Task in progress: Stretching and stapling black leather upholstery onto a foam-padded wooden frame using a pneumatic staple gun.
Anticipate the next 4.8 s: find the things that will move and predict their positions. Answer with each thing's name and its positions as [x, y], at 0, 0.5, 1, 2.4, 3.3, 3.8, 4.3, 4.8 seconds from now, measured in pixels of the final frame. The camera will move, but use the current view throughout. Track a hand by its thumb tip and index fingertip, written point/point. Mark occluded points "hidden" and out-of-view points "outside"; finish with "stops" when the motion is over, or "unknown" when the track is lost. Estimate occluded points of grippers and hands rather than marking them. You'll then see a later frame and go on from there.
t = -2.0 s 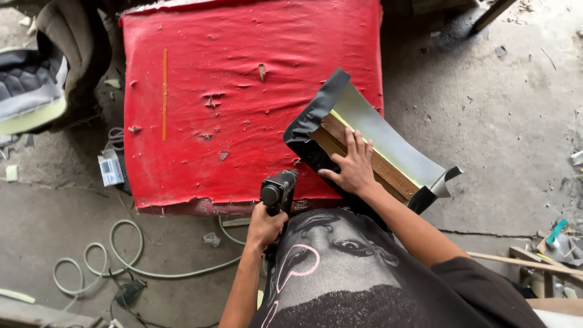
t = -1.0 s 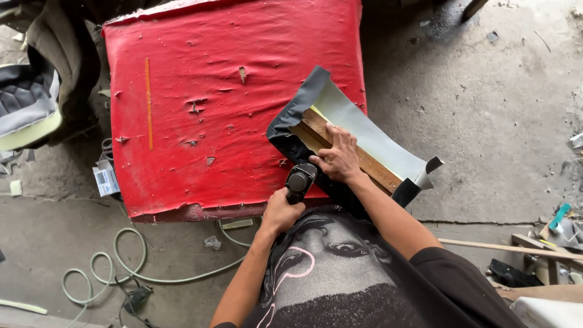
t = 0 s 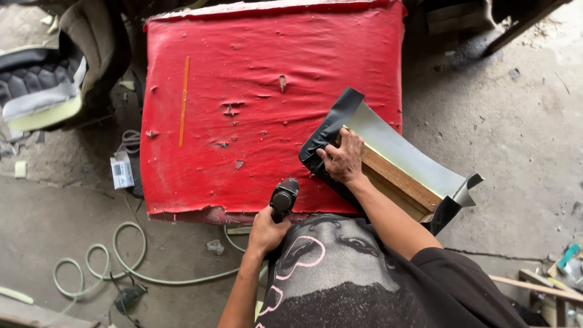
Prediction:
pneumatic staple gun: [282, 200] [292, 171] [298, 177] [263, 179] [263, 179] [263, 179] [263, 179] [267, 184]
black leather-covered padded wooden frame: [383, 164] [393, 171] [392, 172] [349, 145] [357, 145] [353, 147] [351, 145] [350, 140]
left hand: [283, 223]/[284, 220] [291, 194]/[290, 196] [295, 200]/[298, 201] [345, 197]/[334, 178] [349, 214]/[372, 180] [352, 208]/[362, 168] [326, 190]/[310, 161] [276, 209]/[261, 188]
right hand: [317, 150]/[332, 154] [318, 147]/[331, 152] [316, 147]/[331, 152] [364, 177]/[365, 178] [368, 184]/[363, 203] [368, 186]/[364, 200] [364, 184]/[357, 186] [343, 184]/[356, 194]

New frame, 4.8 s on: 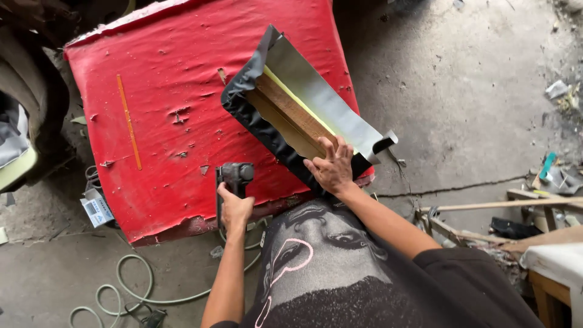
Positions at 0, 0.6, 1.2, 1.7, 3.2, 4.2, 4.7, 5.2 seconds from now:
pneumatic staple gun: [233, 180] [278, 185] [295, 199] [262, 217] [297, 207] [275, 222] [223, 186] [228, 187]
left hand: [250, 202]/[230, 186] [286, 207]/[285, 208] [296, 224]/[295, 226] [271, 242]/[270, 241] [299, 228]/[298, 224] [283, 239]/[277, 234] [241, 198]/[218, 185] [274, 170]/[283, 164]
right hand: [304, 160]/[320, 165] [306, 160]/[320, 166] [306, 162]/[320, 164] [325, 175]/[329, 167] [309, 172]/[315, 170] [310, 169]/[317, 161] [315, 198]/[296, 173] [340, 147]/[337, 122]

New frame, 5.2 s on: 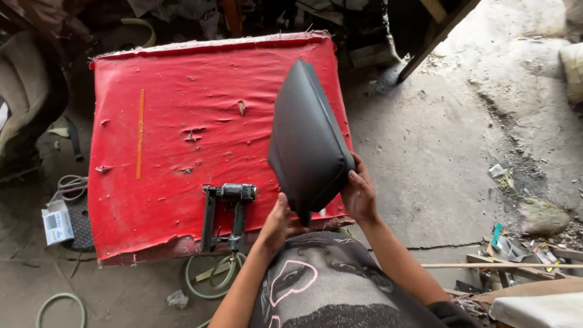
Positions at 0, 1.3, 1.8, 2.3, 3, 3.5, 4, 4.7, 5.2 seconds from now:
black leather-covered padded wooden frame: [308, 138] [314, 146] [334, 121] [332, 116] [329, 124] [339, 138] [325, 180] [276, 222] [279, 236]
right hand: [350, 175]/[348, 155] [313, 183]/[291, 158] [301, 141]/[299, 118] [297, 131]/[301, 117] [335, 100]/[343, 72] [374, 113]/[389, 109] unknown

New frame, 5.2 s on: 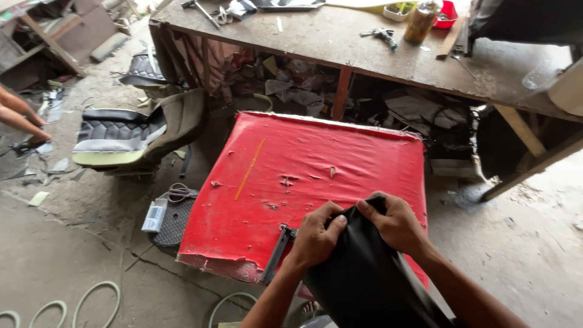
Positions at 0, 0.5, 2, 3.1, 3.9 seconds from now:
black leather-covered padded wooden frame: [366, 273] [365, 288] [354, 298] [364, 320] [383, 317]
left hand: [343, 219]/[345, 220] [333, 218]/[335, 218] [328, 222]/[334, 219] [331, 234]/[326, 210] [363, 241]/[367, 236]
right hand: [359, 203]/[363, 215] [344, 202]/[350, 214] [341, 202]/[352, 217] [341, 224]/[349, 244] [351, 239]/[351, 255]

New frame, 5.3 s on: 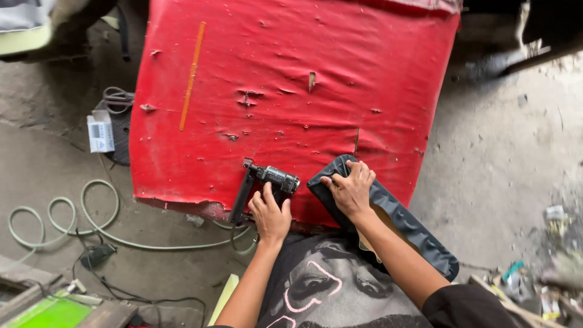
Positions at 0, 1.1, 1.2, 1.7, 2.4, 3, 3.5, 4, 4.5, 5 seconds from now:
pneumatic staple gun: [264, 187] [296, 154] [296, 154] [296, 154] [264, 186] [294, 185] [291, 172] [291, 181] [247, 157] [247, 157]
black leather-covered padded wooden frame: [387, 219] [386, 179] [388, 175] [385, 193] [375, 205] [385, 209] [385, 207] [386, 207] [394, 213] [443, 187]
left hand: [287, 203]/[268, 186] [364, 137]/[366, 133] [365, 135]/[367, 133] [325, 146]/[326, 152] [271, 209]/[258, 195] [282, 194]/[289, 179] [282, 177]/[281, 176] [287, 187]/[282, 187] [313, 184]/[306, 147] [379, 171]/[364, 153]
right hand: [324, 180]/[339, 185] [367, 145]/[367, 146] [369, 142]/[369, 141] [332, 149]/[340, 155] [314, 159]/[327, 166] [316, 157]/[329, 165] [318, 153]/[329, 164] [317, 154]/[329, 164] [335, 156]/[344, 163] [436, 140]/[441, 135]

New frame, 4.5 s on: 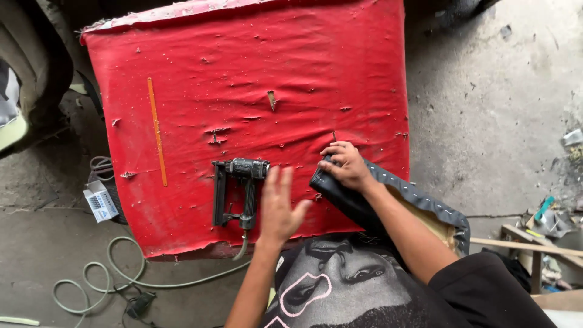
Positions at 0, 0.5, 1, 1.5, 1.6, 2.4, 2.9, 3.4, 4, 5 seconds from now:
black leather-covered padded wooden frame: [394, 205] [436, 166] [384, 169] [355, 204] [364, 201] [402, 179] [402, 184] [401, 184] [403, 186] [391, 201]
left hand: [304, 201]/[286, 168] [365, 170]/[346, 154] [317, 227]/[301, 216] [289, 257]/[274, 235] [313, 231]/[296, 208] [404, 145]/[402, 142] [388, 141]/[387, 147] [397, 142]/[394, 152] [398, 146]/[399, 156] [412, 150]/[407, 159]
right hand: [320, 164]/[331, 168] [415, 120]/[419, 112] [460, 112]/[453, 101] [424, 165]/[420, 147] [425, 163]/[420, 148] [432, 144]/[420, 145] [431, 147]/[430, 142] [434, 149]/[436, 151] [433, 155]/[443, 158] [418, 161]/[410, 143]

